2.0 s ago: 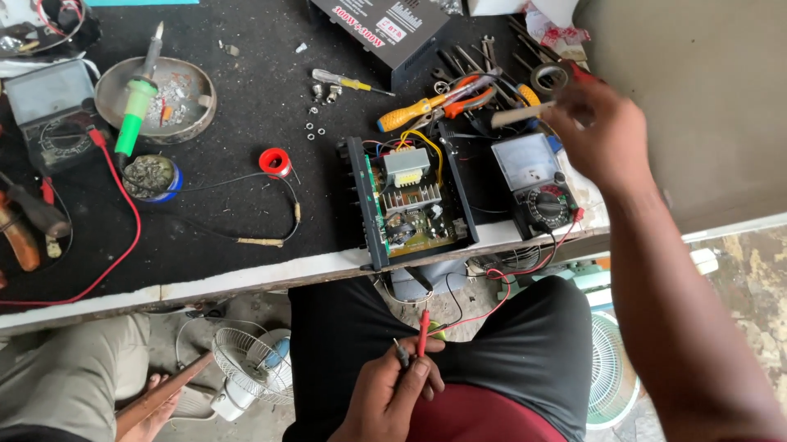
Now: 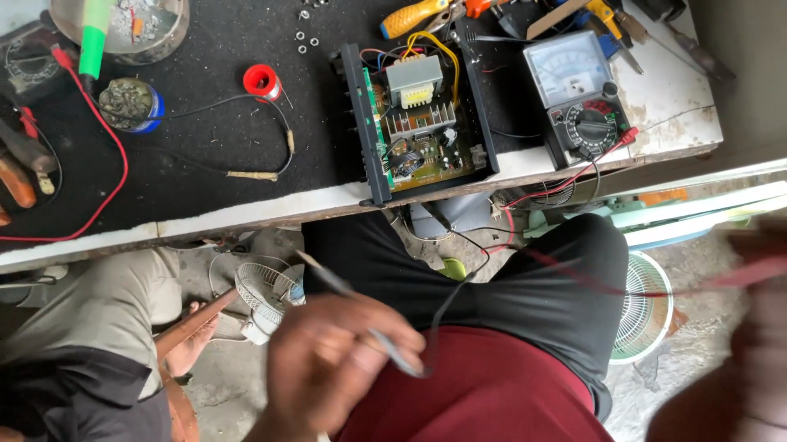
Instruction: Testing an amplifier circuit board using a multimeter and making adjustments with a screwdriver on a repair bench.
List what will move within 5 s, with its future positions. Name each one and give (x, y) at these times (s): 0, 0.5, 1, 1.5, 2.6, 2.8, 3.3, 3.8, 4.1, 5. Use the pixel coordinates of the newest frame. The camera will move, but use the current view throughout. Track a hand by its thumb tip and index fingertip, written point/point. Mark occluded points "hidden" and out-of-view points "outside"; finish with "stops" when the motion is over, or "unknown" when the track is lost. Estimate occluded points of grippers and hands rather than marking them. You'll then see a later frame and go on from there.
red multimeter probe: (750, 274) (497, 318) (518, 331) (577, 270) (519, 130) (518, 136) (476, 193) (438, 200) (406, 203) (395, 196)
black multimeter probe: (338, 285) (324, 292) (363, 239) (357, 262) (323, 147) (322, 150) (359, 239) (352, 219) (350, 218) (348, 212)
left hand: (377, 342)/(395, 333) (395, 294)/(388, 270) (375, 248)/(380, 224) (353, 260)/(361, 248) (366, 184)/(331, 157) (366, 185)/(329, 158) (370, 247)/(361, 220) (363, 219)/(366, 199) (360, 215)/(362, 195) (360, 204)/(358, 185)
right hand: (722, 270)/(718, 230) (502, 369)/(483, 318) (534, 367)/(497, 337) (660, 304)/(570, 291) (454, 180)/(482, 164) (454, 186)/(483, 161) (476, 214)/(467, 173) (439, 217)/(436, 199) (408, 220)/(401, 199) (398, 209)/(391, 191)

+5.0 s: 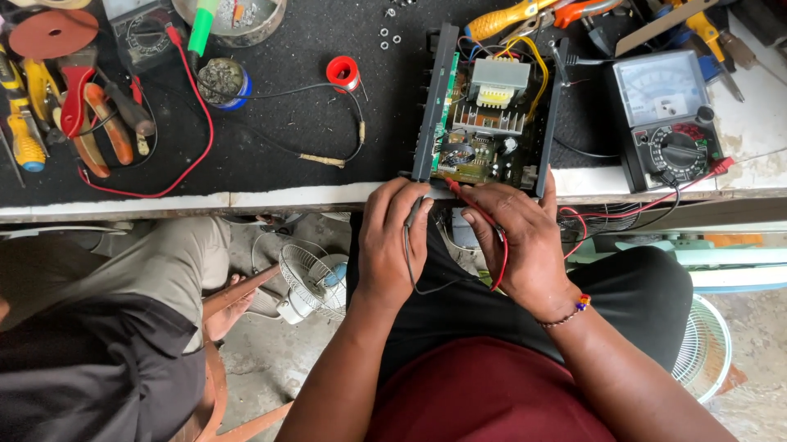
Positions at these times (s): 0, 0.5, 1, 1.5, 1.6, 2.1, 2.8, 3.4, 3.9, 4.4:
red multimeter probe: (465, 198) (465, 195) (463, 195) (466, 191) (468, 192) (468, 191) (594, 136) (582, 145) (575, 145) (574, 147)
black multimeter probe: (416, 207) (413, 204) (414, 203) (414, 203) (415, 203) (416, 202) (384, 201) (410, 151) (399, 152) (402, 156)
left hand: (429, 201)/(428, 183) (429, 197)/(425, 185) (431, 195)/(428, 184) (434, 192)/(434, 181) (433, 191)/(433, 183) (434, 191)/(432, 183) (395, 199)/(400, 169) (418, 134)/(428, 109) (407, 133)/(420, 109) (412, 139)/(422, 116)
right hand: (466, 211)/(461, 192) (465, 208)/(463, 191) (463, 207)/(461, 190) (461, 205)/(460, 188) (462, 204)/(461, 189) (466, 208)/(463, 194) (516, 191)/(566, 152) (512, 196)/(550, 163) (505, 200)/(543, 169) (509, 197)/(548, 170)

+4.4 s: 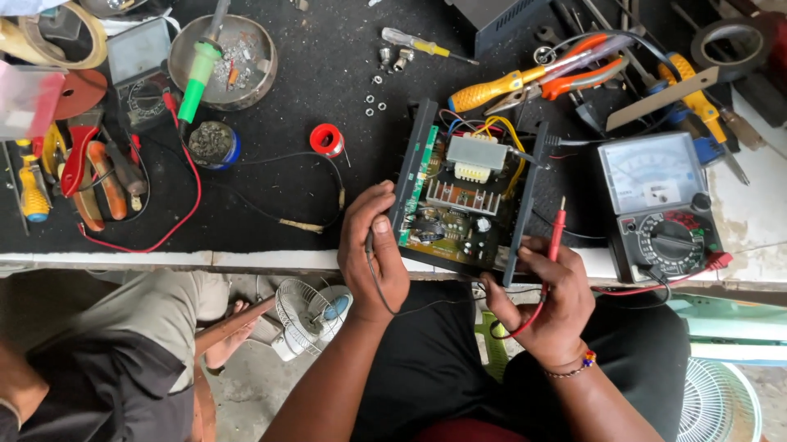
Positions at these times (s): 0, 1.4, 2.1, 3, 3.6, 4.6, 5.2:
red multimeter probe: (556, 233) (564, 230) (564, 230) (564, 229) (565, 228) (540, 246) (479, 291)
black multimeter probe: (370, 239) (355, 234) (366, 317) (387, 283) (391, 282) (393, 270) (391, 276)
left hand: (380, 223)/(393, 198) (360, 269)/(366, 229) (380, 323)/(370, 305) (412, 276)/(387, 271) (413, 271)/(398, 262) stops
right hand: (488, 278)/(527, 255) (495, 276)/(534, 253) (497, 277)/(538, 256) (495, 275)/(536, 256) (495, 275)/(536, 254) (548, 300)/(552, 264) (483, 325)/(483, 320)

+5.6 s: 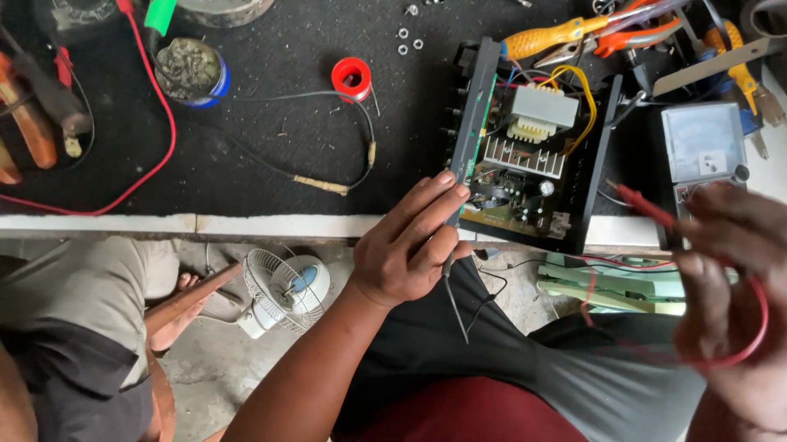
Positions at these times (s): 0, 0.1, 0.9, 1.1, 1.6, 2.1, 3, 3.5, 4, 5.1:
red multimeter probe: (647, 206) (615, 202) (590, 172) (588, 169) (594, 174) (603, 180) (601, 185) (576, 253) (562, 242) (563, 229)
right hand: (690, 258)/(687, 230) (657, 222)/(652, 205) (604, 171)/(599, 153) (597, 170)/(595, 155) (590, 181)/(593, 162) (604, 192)/(599, 172) (599, 200)/(598, 176) (584, 306)/(566, 288) (562, 284)/(548, 268) (564, 272)/(546, 258)

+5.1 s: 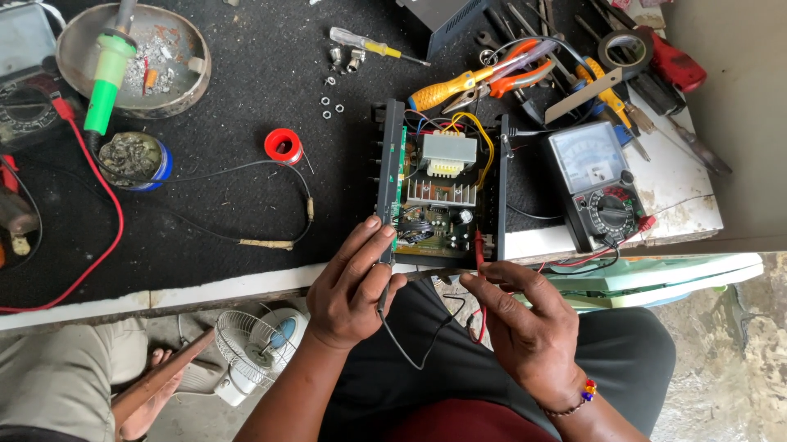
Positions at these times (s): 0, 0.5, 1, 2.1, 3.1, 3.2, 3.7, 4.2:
right hand: (490, 289)/(469, 279) (489, 289)/(469, 281) (479, 292)/(462, 283) (479, 290)/(461, 279) (477, 292)/(462, 283) (477, 292)/(463, 283) (478, 291)/(462, 281) (502, 311)/(484, 295)

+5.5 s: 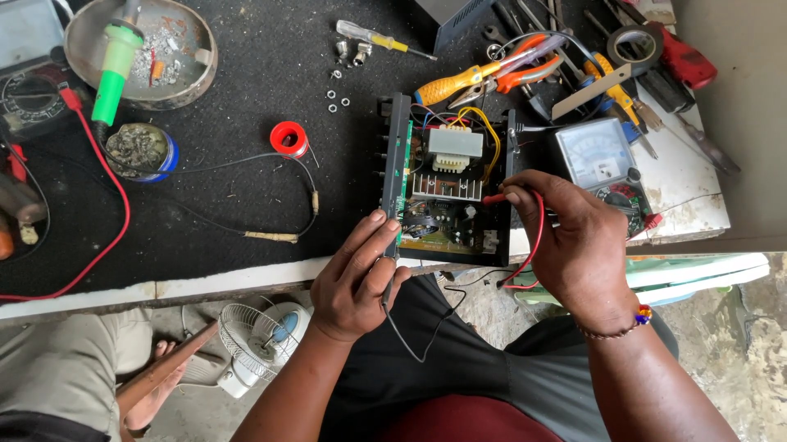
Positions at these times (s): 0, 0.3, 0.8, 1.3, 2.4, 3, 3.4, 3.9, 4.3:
red multimeter probe: (498, 198) (500, 198) (570, 203) (552, 260) (542, 261) (546, 255) (544, 252) (542, 252) (534, 252)
right hand: (510, 193)/(508, 184) (513, 194)/(509, 186) (617, 208)/(606, 192) (578, 268)/(566, 261) (558, 263)/(549, 254) (546, 254)/(539, 245) (544, 251)/(535, 242) stops

